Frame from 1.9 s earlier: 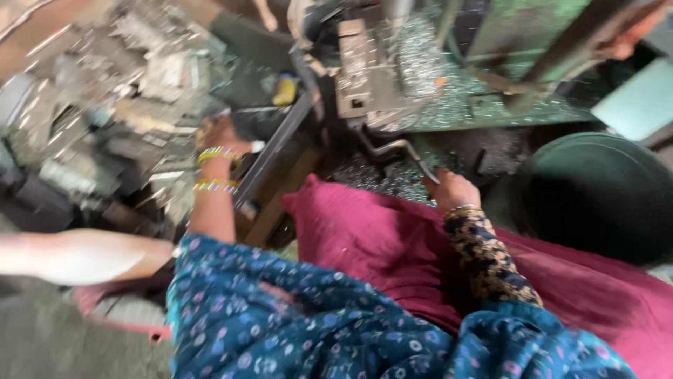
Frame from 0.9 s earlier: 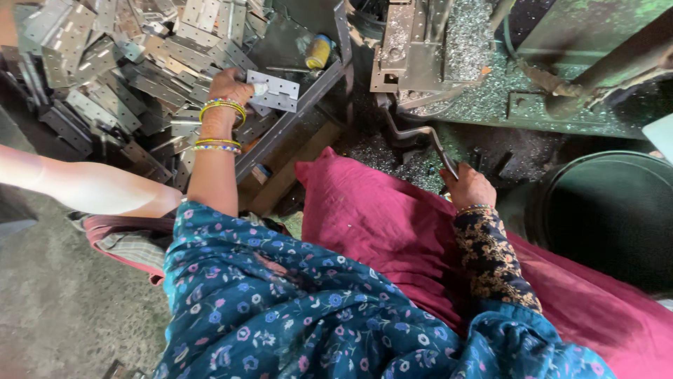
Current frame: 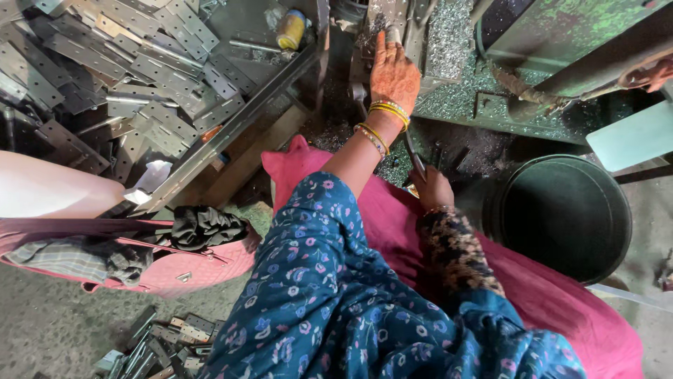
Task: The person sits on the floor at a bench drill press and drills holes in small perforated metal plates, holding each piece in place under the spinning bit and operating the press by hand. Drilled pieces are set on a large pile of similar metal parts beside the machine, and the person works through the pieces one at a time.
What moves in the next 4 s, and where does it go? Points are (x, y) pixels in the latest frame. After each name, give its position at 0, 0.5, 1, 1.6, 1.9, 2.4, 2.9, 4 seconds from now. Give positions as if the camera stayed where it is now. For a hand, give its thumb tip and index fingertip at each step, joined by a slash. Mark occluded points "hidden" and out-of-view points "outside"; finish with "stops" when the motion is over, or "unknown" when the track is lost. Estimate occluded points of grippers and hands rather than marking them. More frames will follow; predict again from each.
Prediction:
bent metal lever handle: (413, 156) (410, 148) (410, 143) (417, 130) (417, 130) (420, 129) (411, 138) (421, 126)
perforated steel hinge: (397, 38) (398, 21) (397, 11) (399, 2) (407, 89) (395, 54) (397, 28) (401, 7)
left hand: (412, 67)/(400, 61) (407, 54)/(398, 43) (406, 38)/(399, 25) (410, 34)/(402, 20) (400, 94)/(409, 79) (408, 78)/(399, 69) (407, 62)/(398, 49) (412, 36)/(405, 29)
right hand: (410, 168)/(425, 172) (409, 166)/(423, 174) (411, 165)/(423, 170) (422, 156)/(439, 160) (420, 153)/(436, 148) (421, 153)/(439, 149) (410, 156)/(422, 165) (421, 154)/(433, 161)

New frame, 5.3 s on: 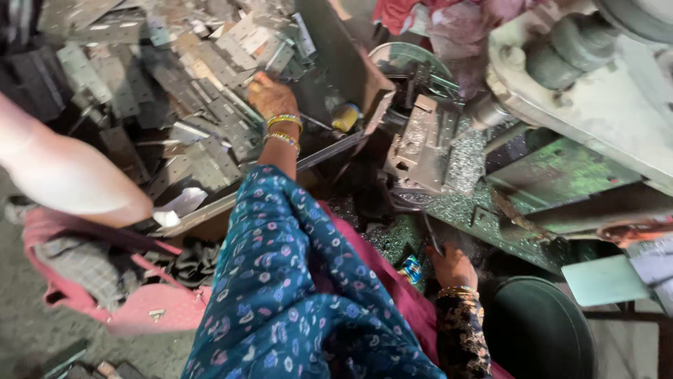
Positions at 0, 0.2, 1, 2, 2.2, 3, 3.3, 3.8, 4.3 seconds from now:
bent metal lever handle: (426, 222) (418, 225) (417, 232) (412, 235) (422, 229) (415, 230) (421, 222) (421, 228) (410, 237)
perforated steel hinge: (276, 60) (273, 67) (416, 158) (424, 141) (429, 131) (430, 124) (421, 183) (420, 160) (421, 147)
left hand: (272, 82)/(254, 71) (279, 92)/(266, 81) (416, 179)/(414, 174) (427, 164)/(422, 161) (430, 154)/(424, 152) (432, 144)/(428, 137) (414, 188)/(418, 176) (422, 177)/(416, 170) (424, 170)/(420, 165)
right hand: (429, 246)/(442, 248) (421, 252)/(433, 255) (416, 251)/(430, 251) (407, 255)/(418, 264) (417, 251)/(432, 261) (415, 253)/(428, 261) (417, 243)/(435, 247) (419, 248)/(434, 251) (406, 258)/(418, 265)

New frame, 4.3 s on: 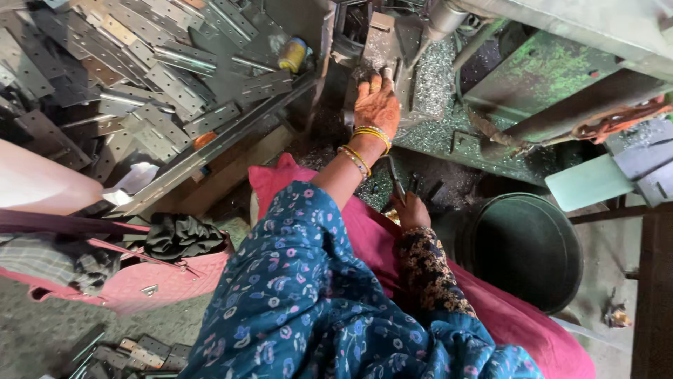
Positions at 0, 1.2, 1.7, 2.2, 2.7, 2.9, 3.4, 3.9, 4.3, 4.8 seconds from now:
bent metal lever handle: (393, 174) (395, 175) (403, 156) (400, 161) (394, 180) (401, 167) (405, 163) (394, 171) stops
perforated steel hinge: (388, 74) (388, 40) hidden hidden hidden hidden hidden hidden hidden hidden
perforated steel hinge: (266, 86) (266, 86) (265, 87) (378, 65) (389, 72) (390, 71) (393, 64) (391, 63) (392, 53) (393, 46)
left hand: (395, 99)/(390, 94) (400, 71)/(394, 64) (285, 77)/(279, 67) (398, 86)/(393, 80) (398, 101)/(392, 96) (396, 98)/(389, 94) (395, 87)/(389, 72) (397, 90)/(390, 76) (398, 79)/(393, 65) (399, 64)/(394, 51)
right hand: (392, 195)/(406, 200) (396, 194)/(407, 199) (403, 182)/(420, 188) (400, 183)/(414, 189) (392, 193)/(406, 200) (402, 186)/(418, 194) (400, 182)/(415, 191) (396, 187)/(409, 195) (395, 189)/(409, 197) (390, 196)/(402, 202)

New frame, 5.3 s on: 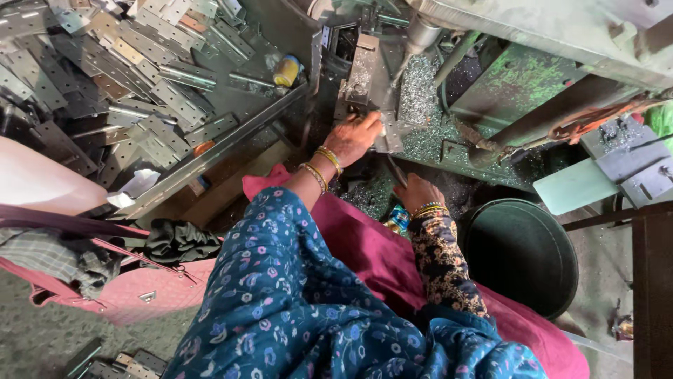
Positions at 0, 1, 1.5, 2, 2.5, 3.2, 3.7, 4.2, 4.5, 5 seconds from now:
bent metal lever handle: (394, 168) (397, 176) (398, 174) (406, 162) stops
perforated steel hinge: (384, 133) (379, 96) stops
left hand: (380, 130)/(387, 120) (381, 115)/(379, 110) (380, 117)/(379, 112) (370, 94)/(370, 83) (366, 22)/outside (358, 31)/(357, 29) (367, 26)/outside (358, 27)/(356, 20) (370, 32)/(369, 21) (366, 6)/(351, 11)
right hand: (392, 186)/(409, 185) (393, 193)/(406, 199) (395, 195)/(410, 200) (423, 182)/(436, 183) (448, 159)/(456, 167) (452, 163)/(459, 168) (449, 164)/(456, 169) stops

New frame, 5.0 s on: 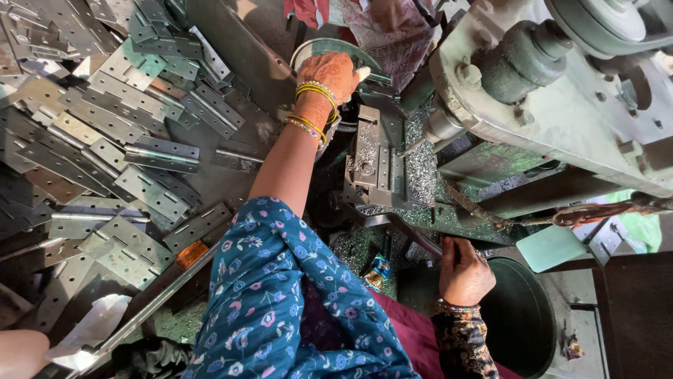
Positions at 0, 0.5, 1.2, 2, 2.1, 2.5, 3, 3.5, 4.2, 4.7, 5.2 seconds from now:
left hand: (360, 73)/(341, 74) (336, 63)/(328, 70) (320, 60)/(300, 41) (310, 63)/(300, 60) (311, 63)/(301, 60) (311, 62)/(300, 58) (311, 64)/(304, 64) (320, 65)/(306, 65) (333, 63)/(316, 68) (330, 68)/(311, 70) (312, 68)/(292, 62)
right hand: (448, 238)/(453, 242) (448, 237)/(452, 241) (441, 238)/(446, 243) (439, 240)/(442, 243) (440, 240)/(443, 243) (439, 241)/(443, 244) (439, 243)/(443, 245) (439, 243)/(443, 245) (446, 240)/(449, 243) (446, 236)/(450, 239) (434, 239)/(438, 242)

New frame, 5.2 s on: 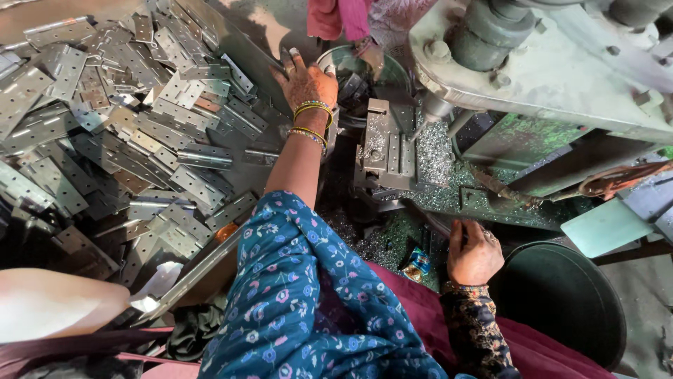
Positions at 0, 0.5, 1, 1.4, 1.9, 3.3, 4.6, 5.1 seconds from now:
bent metal lever handle: (419, 211) (412, 212) (410, 212) (412, 212) (405, 222) (413, 220) (399, 233) (401, 228)
perforated steel hinge: (262, 156) (262, 156) (262, 156) (262, 156) (262, 156) (264, 150) (389, 154) (391, 143)
left hand: (328, 72)/(312, 70) (312, 77)/(299, 60) (368, 148)/(358, 127) (391, 162)/(384, 150) (388, 157)/(383, 147) (276, 154)/(268, 134) (393, 169)/(386, 158) (391, 157)/(385, 149)
right hand: (457, 221)/(462, 225) (437, 222)/(439, 223) (431, 226)/(434, 226) (423, 234)/(436, 230) (410, 250)/(423, 252) (422, 246)/(435, 240) (403, 263)/(415, 261) (409, 256)/(423, 255)

